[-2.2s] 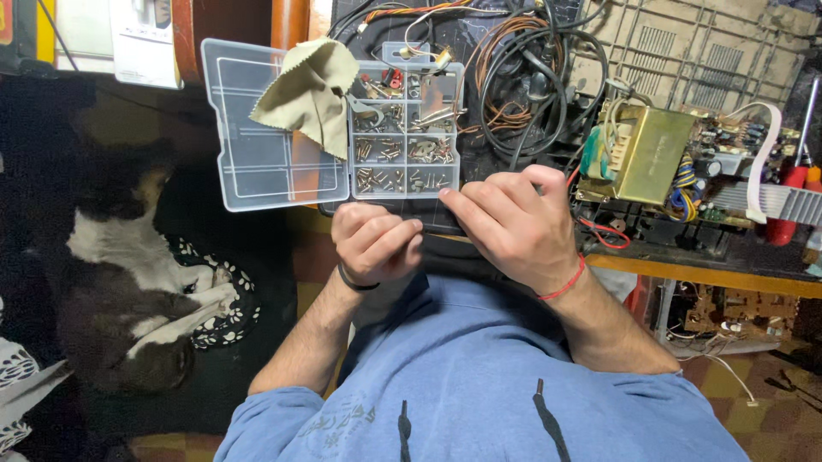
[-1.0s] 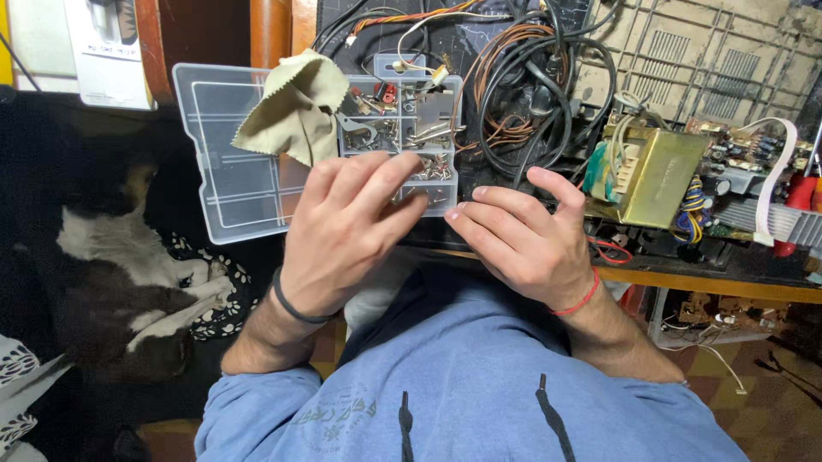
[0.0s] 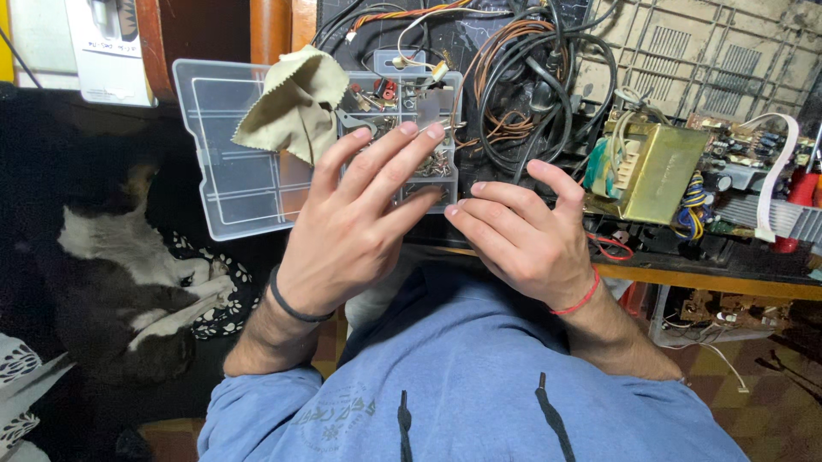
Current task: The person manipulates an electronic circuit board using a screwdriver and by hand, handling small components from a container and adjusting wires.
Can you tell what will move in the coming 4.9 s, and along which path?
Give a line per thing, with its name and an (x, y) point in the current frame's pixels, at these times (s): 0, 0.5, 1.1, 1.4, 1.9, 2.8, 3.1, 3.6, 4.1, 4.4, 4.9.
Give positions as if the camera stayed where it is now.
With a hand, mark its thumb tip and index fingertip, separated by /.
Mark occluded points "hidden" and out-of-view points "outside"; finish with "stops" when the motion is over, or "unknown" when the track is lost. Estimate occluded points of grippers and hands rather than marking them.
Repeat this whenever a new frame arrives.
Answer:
left hand: (422, 205)/(435, 196) (406, 205)/(406, 210) (402, 198)/(399, 206) (344, 195)/(366, 196) (332, 189)/(355, 193) (343, 218)/(349, 225) (362, 251)/(359, 220) (395, 251)/(372, 205) (361, 220)/(333, 204) (376, 236)/(349, 222) (397, 245)/(379, 215)
right hand: (463, 219)/(449, 211) (461, 219)/(450, 213) (462, 220)/(449, 211) (462, 218)/(449, 211) (456, 218)/(448, 214) (440, 215)/(455, 213) stops

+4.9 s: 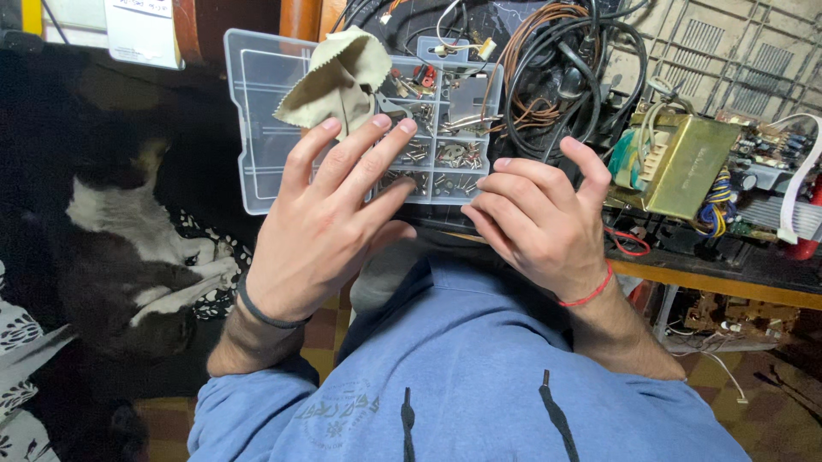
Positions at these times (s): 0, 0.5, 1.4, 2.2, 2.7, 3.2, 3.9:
left hand: (416, 224)/(401, 192) (433, 218)/(397, 192) (424, 201)/(422, 188) (483, 250)/(464, 184) (415, 182)/(402, 156) (464, 223)/(471, 188) (438, 174)/(442, 180)

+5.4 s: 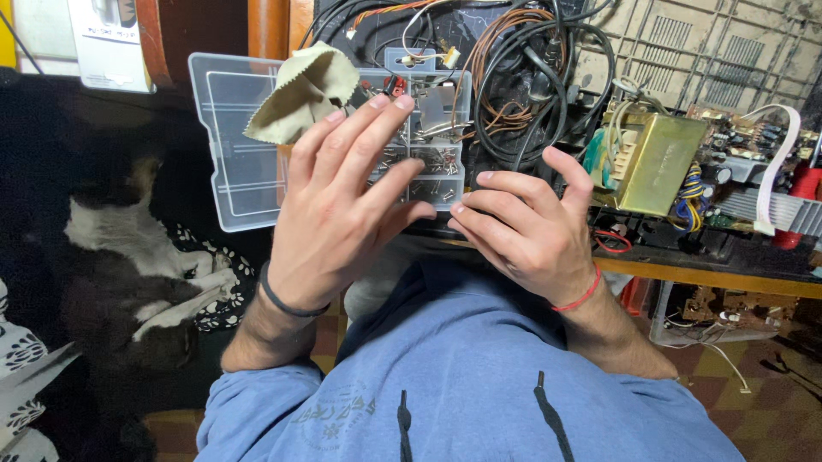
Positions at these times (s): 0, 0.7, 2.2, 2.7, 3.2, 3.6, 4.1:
left hand: (441, 205)/(415, 171) (464, 226)/(422, 170) (447, 223)/(405, 163) (455, 223)/(433, 148) (455, 146)/(434, 163) (458, 146)/(461, 130) (435, 185)/(440, 172)

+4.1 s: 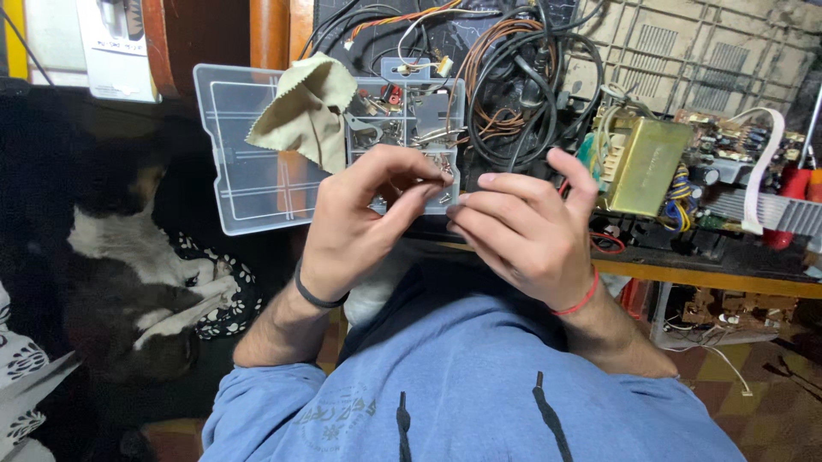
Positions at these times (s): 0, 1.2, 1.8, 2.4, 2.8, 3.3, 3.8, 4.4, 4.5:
small metal screw: hidden hidden hidden hidden hidden hidden (476, 194) (574, 266) (603, 284)
small metal washer: hidden hidden hidden hidden hidden hidden (471, 186) (580, 273) (606, 289)
left hand: (431, 188)/(435, 175) (437, 203)/(419, 165) (424, 186)/(403, 183) (448, 218)/(423, 160) (455, 209)/(443, 164) (458, 221)/(430, 174) (450, 196)/(465, 182) (571, 273)/(571, 273) (600, 289)/(598, 289)
right hand: (455, 220)/(454, 213) (455, 222)/(444, 213) (454, 222)/(446, 215) (455, 224)/(447, 211) (461, 198)/(459, 192) (460, 180)/(460, 180) (478, 192)/(488, 196) (587, 269)/(579, 266) (611, 286)/(611, 281)

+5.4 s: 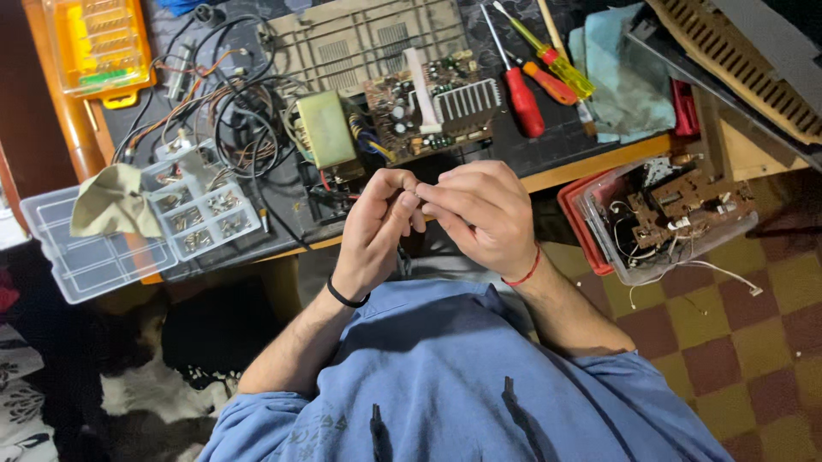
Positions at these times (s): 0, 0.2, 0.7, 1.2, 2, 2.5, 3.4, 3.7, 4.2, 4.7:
red-handled screwdriver: (516, 85) (516, 85) (516, 85) (520, 83) (534, 132) (531, 144) (519, 144) (511, 152) (484, 157) (493, 147)
small metal screw: (417, 194) (449, 191) (499, 172) (500, 164) (401, 190) (394, 187) (386, 185) (376, 181) (351, 176) (368, 182)
left hand: (404, 195)/(416, 196) (439, 188)/(451, 190) (493, 168)/(501, 172) (495, 167)/(496, 163) (394, 193)/(395, 189) (384, 190)/(385, 187) (379, 188)/(379, 183) (368, 184)/(371, 179) (340, 181)/(346, 175) (359, 189)/(363, 177)
right hand: (425, 201)/(420, 191) (471, 196)/(467, 177) (532, 153)/(532, 135) (535, 104)/(551, 80) (594, 134)/(575, 111) (586, 134)/(574, 114) (567, 136)/(560, 115) (525, 163)/(574, 110) (464, 171)/(489, 136) (478, 154)/(493, 131)

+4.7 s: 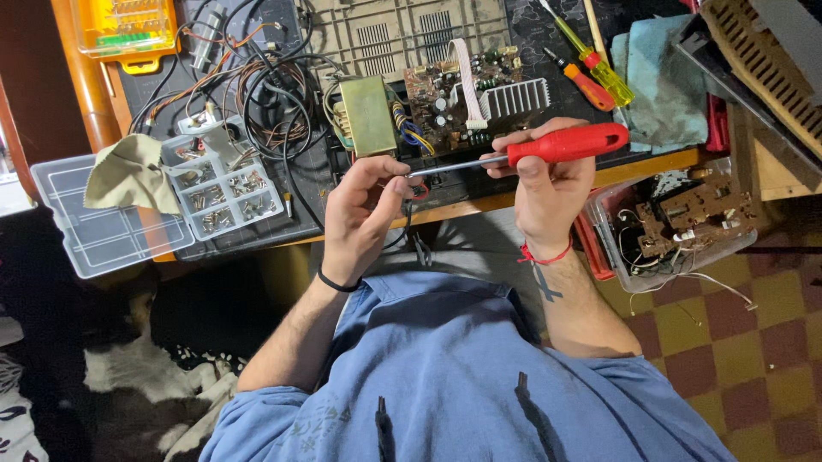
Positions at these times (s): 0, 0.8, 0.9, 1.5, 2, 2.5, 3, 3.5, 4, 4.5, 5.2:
red-handled screwdriver: (533, 150) (552, 154) (546, 156) (522, 160) (512, 164) (496, 168) (454, 143) (445, 148) (434, 150) (431, 156) (412, 164)
small metal screw: (408, 176) (433, 176) (433, 175) (427, 172) (421, 173) (420, 171) hidden hidden hidden hidden hidden
left hand: (398, 183)/(403, 171) (415, 198)/(412, 172) (413, 192)/(412, 170) (414, 187)/(414, 182) (410, 187)/(413, 183) (409, 188)/(411, 183) (410, 192)/(413, 182) (415, 196)/(415, 183) (423, 213)/(417, 183) stops
right hand: (529, 158)/(541, 135) (546, 158)/(565, 141) (536, 161)/(559, 145) (505, 170)/(534, 152) (489, 177)/(522, 155) (465, 182)/(497, 159) (440, 170)/(489, 104) (427, 178)/(459, 126) (428, 177)/(437, 142) (420, 182)/(437, 164) (421, 183)/(424, 173)

